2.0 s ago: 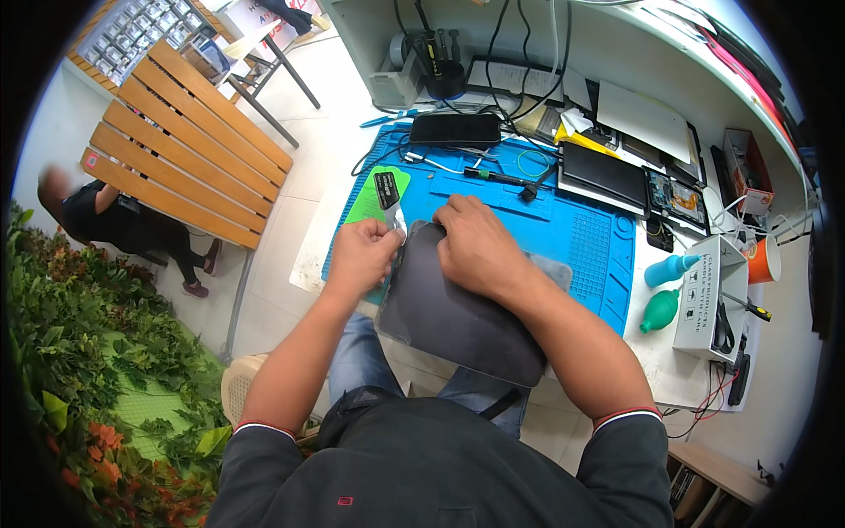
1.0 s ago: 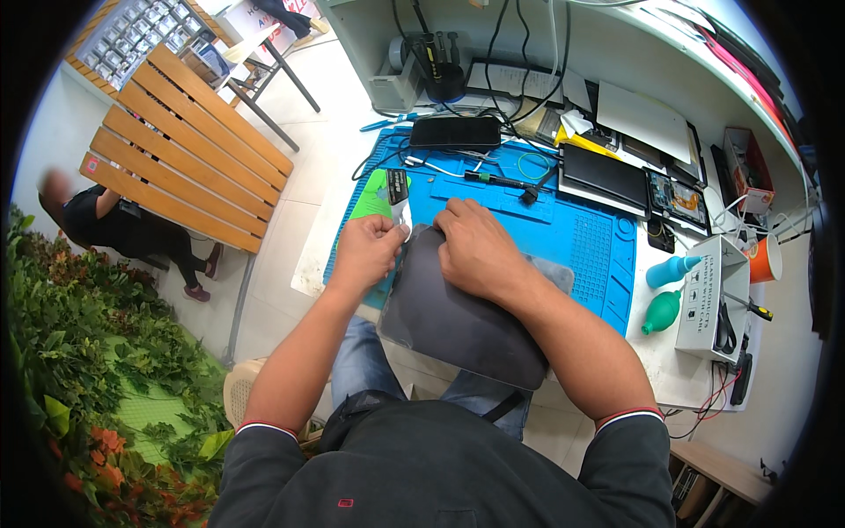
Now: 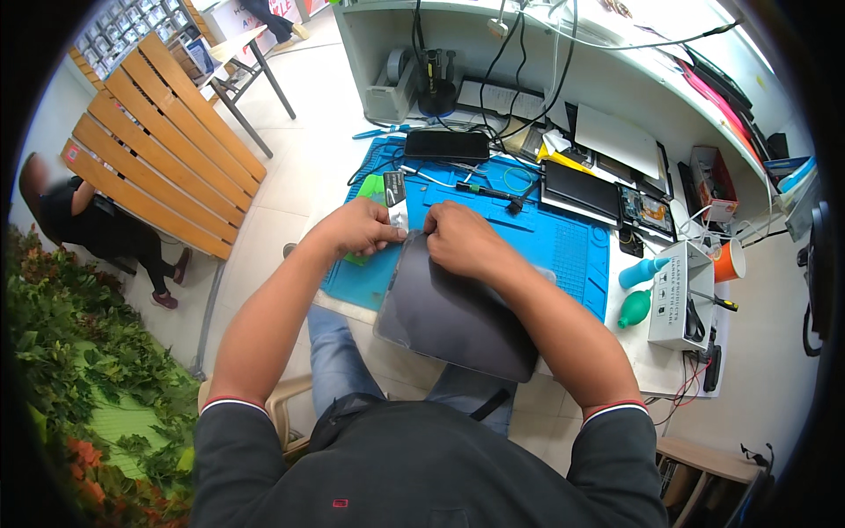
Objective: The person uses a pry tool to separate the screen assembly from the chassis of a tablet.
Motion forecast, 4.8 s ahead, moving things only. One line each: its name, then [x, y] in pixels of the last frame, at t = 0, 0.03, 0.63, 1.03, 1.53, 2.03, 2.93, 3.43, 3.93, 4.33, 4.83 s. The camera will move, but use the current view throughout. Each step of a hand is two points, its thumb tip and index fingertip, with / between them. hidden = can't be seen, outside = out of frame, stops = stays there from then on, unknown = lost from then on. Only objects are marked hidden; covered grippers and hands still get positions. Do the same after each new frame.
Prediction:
metal pry tool with black label: [396, 202] [396, 201] [400, 200] [399, 200] [401, 199] [401, 200] [396, 201] [396, 206] [391, 210] [390, 217] [388, 226]
left hand: [406, 236]/[391, 241] [405, 236]/[391, 241] [408, 236]/[388, 241] [409, 236]/[388, 240] [410, 235]/[390, 240] [408, 235]/[391, 240] [406, 235]/[390, 241] [403, 240]/[386, 246] [402, 245]/[390, 248] [399, 251]/[386, 253] [387, 244]/[360, 240]
right hand: [437, 235]/[432, 232] [436, 235]/[432, 232] [431, 233]/[429, 235] [426, 221]/[432, 225] [419, 220]/[421, 227] [416, 219]/[424, 227] [418, 219]/[420, 227] [435, 225]/[433, 226] [450, 236]/[449, 238] [453, 237]/[448, 237] [530, 277]/[526, 265]

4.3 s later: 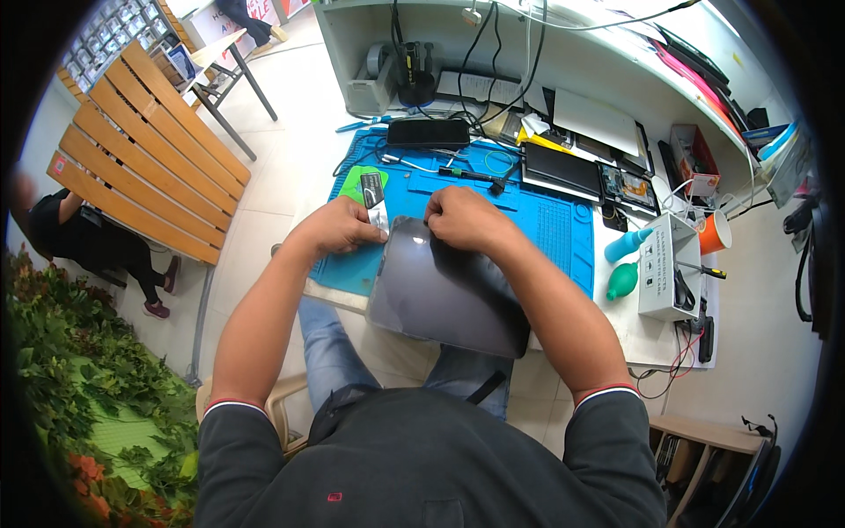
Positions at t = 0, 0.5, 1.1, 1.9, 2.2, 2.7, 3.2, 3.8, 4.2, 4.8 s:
green plastic card with leaf logo: [355, 187] [355, 187] [355, 187] [355, 187] [355, 187] [351, 202] [350, 204] [301, 214] [380, 178] [526, 200]
left hand: [386, 238]/[373, 241] [373, 232]/[347, 230] [357, 240]/[331, 193] [382, 337]/[366, 291] [371, 312]/[350, 273] [351, 242]/[316, 207] [352, 241]/[312, 204] [297, 234]/[295, 233] [390, 232]/[390, 220] [497, 234]/[503, 215]
right hand: [438, 221]/[432, 222] [516, 255]/[511, 243] [520, 246]/[518, 243] [528, 242]/[521, 243] [529, 240]/[525, 242] [529, 238]/[527, 241] [523, 240]/[524, 240] [524, 239]/[523, 239] [530, 241]/[524, 244] [530, 248]/[522, 251]

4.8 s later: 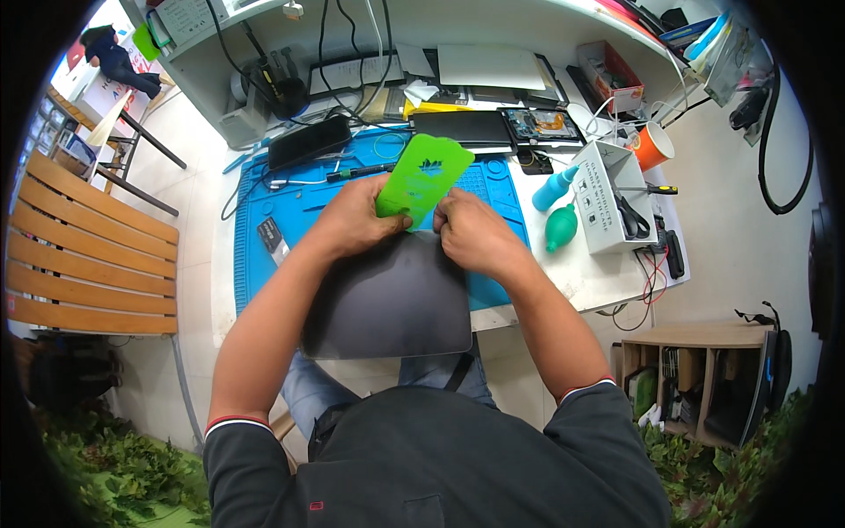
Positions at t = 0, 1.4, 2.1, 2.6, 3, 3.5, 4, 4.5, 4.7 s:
green plastic card with leaf logo: [422, 181] [452, 210] [450, 211] [447, 194] [426, 182] [387, 180] [377, 187] [240, 156] [183, 205]
left hand: [409, 222]/[411, 199] [411, 229]/[418, 215] [413, 231]/[417, 214] [407, 228]/[411, 211] [386, 229]/[383, 210] [351, 229]/[350, 209] [340, 234]/[339, 214] [245, 217]/[249, 219] [205, 251]/[209, 253]
right hand: [450, 223]/[444, 228] [440, 354]/[457, 245] [439, 353]/[461, 244] [439, 351]/[463, 245] [439, 353]/[463, 245] [439, 352]/[464, 243] [439, 352]/[468, 247] [488, 385]/[497, 375] [481, 378]/[476, 382]

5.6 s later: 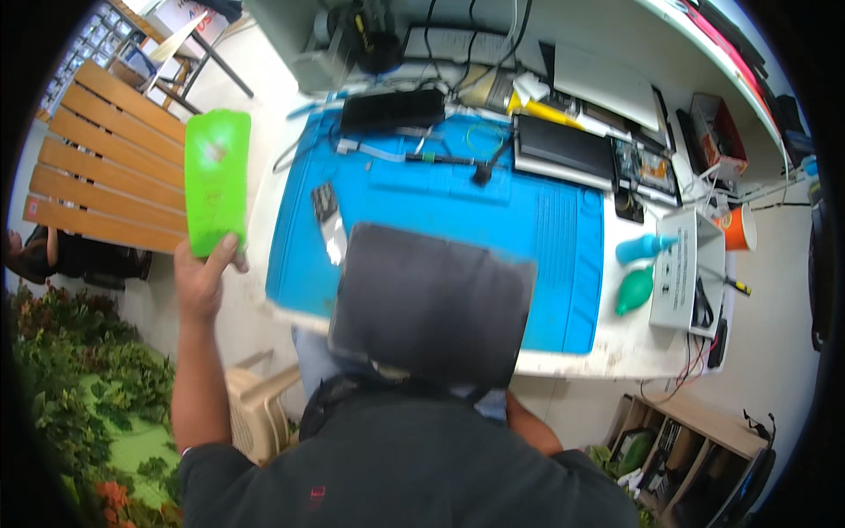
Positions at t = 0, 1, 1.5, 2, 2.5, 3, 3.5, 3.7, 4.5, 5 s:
green plastic card with leaf logo: [216, 182] [307, 301] [436, 463] [464, 451] [464, 449] [466, 448] [480, 443] [494, 436] [385, 157] [423, 154]
left hand: [233, 235]/[239, 238] [336, 359]/[333, 347] [448, 415]/[455, 406] [463, 405]/[473, 397] [465, 404]/[474, 396] [467, 402]/[474, 394] [471, 398]/[478, 392] [476, 394]/[479, 390] [417, 237]/[411, 207] [320, 185]/[298, 213]
right hand: [459, 378]/[459, 374] [529, 363]/[546, 310] [525, 398]/[528, 392] [500, 383]/[480, 379] [499, 379]/[480, 381] [497, 378]/[479, 384] [497, 378]/[481, 386] [497, 378]/[481, 387] [506, 377]/[495, 380] [518, 374]/[528, 386]

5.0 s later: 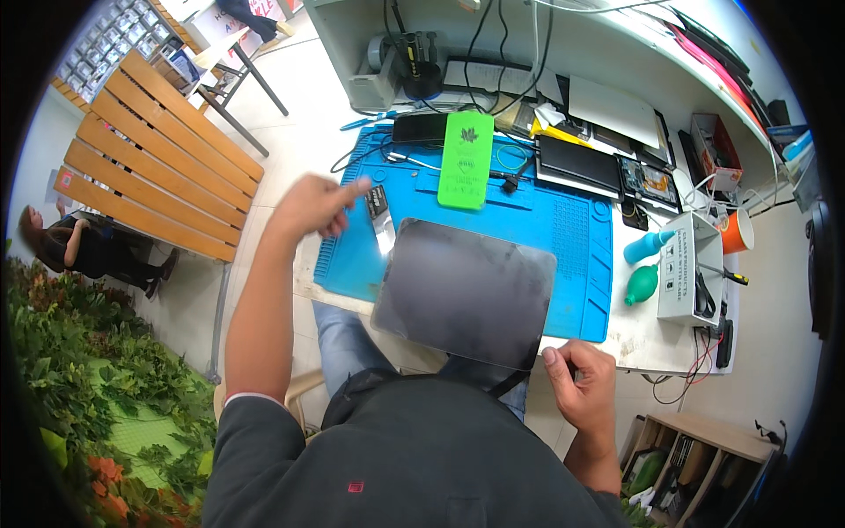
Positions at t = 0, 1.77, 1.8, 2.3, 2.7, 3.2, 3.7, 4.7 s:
metal pry tool with black label: [382, 218] [398, 186] [401, 186] [410, 181] [414, 182] [413, 180] [428, 179] [447, 189]
left hand: [374, 184]/[349, 209] [406, 217]/[394, 227] [405, 218]/[393, 226] [409, 214]/[395, 222] [409, 215]/[395, 222] [413, 215]/[397, 223] [421, 212]/[402, 219] [426, 221]/[412, 220]
right hand: [542, 351]/[551, 364] [423, 221]/[422, 215] [423, 220]/[422, 214] [421, 220]/[421, 213] [427, 217]/[421, 218] [435, 219]/[431, 218] [461, 244]/[453, 234] [457, 242]/[452, 228]

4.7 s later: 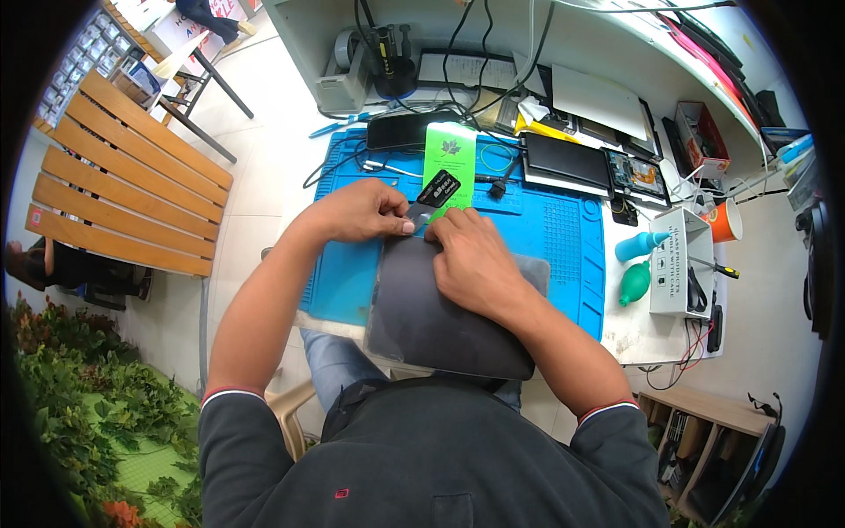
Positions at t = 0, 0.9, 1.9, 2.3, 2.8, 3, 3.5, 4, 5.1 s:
metal pry tool with black label: [432, 199] [464, 218] [488, 225] [509, 231] [512, 236] [516, 242] [518, 239] [519, 242] [525, 240]
left hand: [410, 232]/[394, 231] [433, 235]/[422, 231] [454, 240]/[445, 230] [473, 244]/[463, 236] [477, 247]/[469, 242] [480, 250]/[471, 245] [487, 253]/[474, 250] [487, 254]/[471, 255] [493, 257]/[480, 253]
right hand: [445, 253]/[438, 239] [490, 260]/[484, 250] [542, 277]/[542, 269] [541, 272]/[541, 266] [539, 267]/[540, 265] [541, 271]/[540, 270] [540, 267]/[540, 264] stops

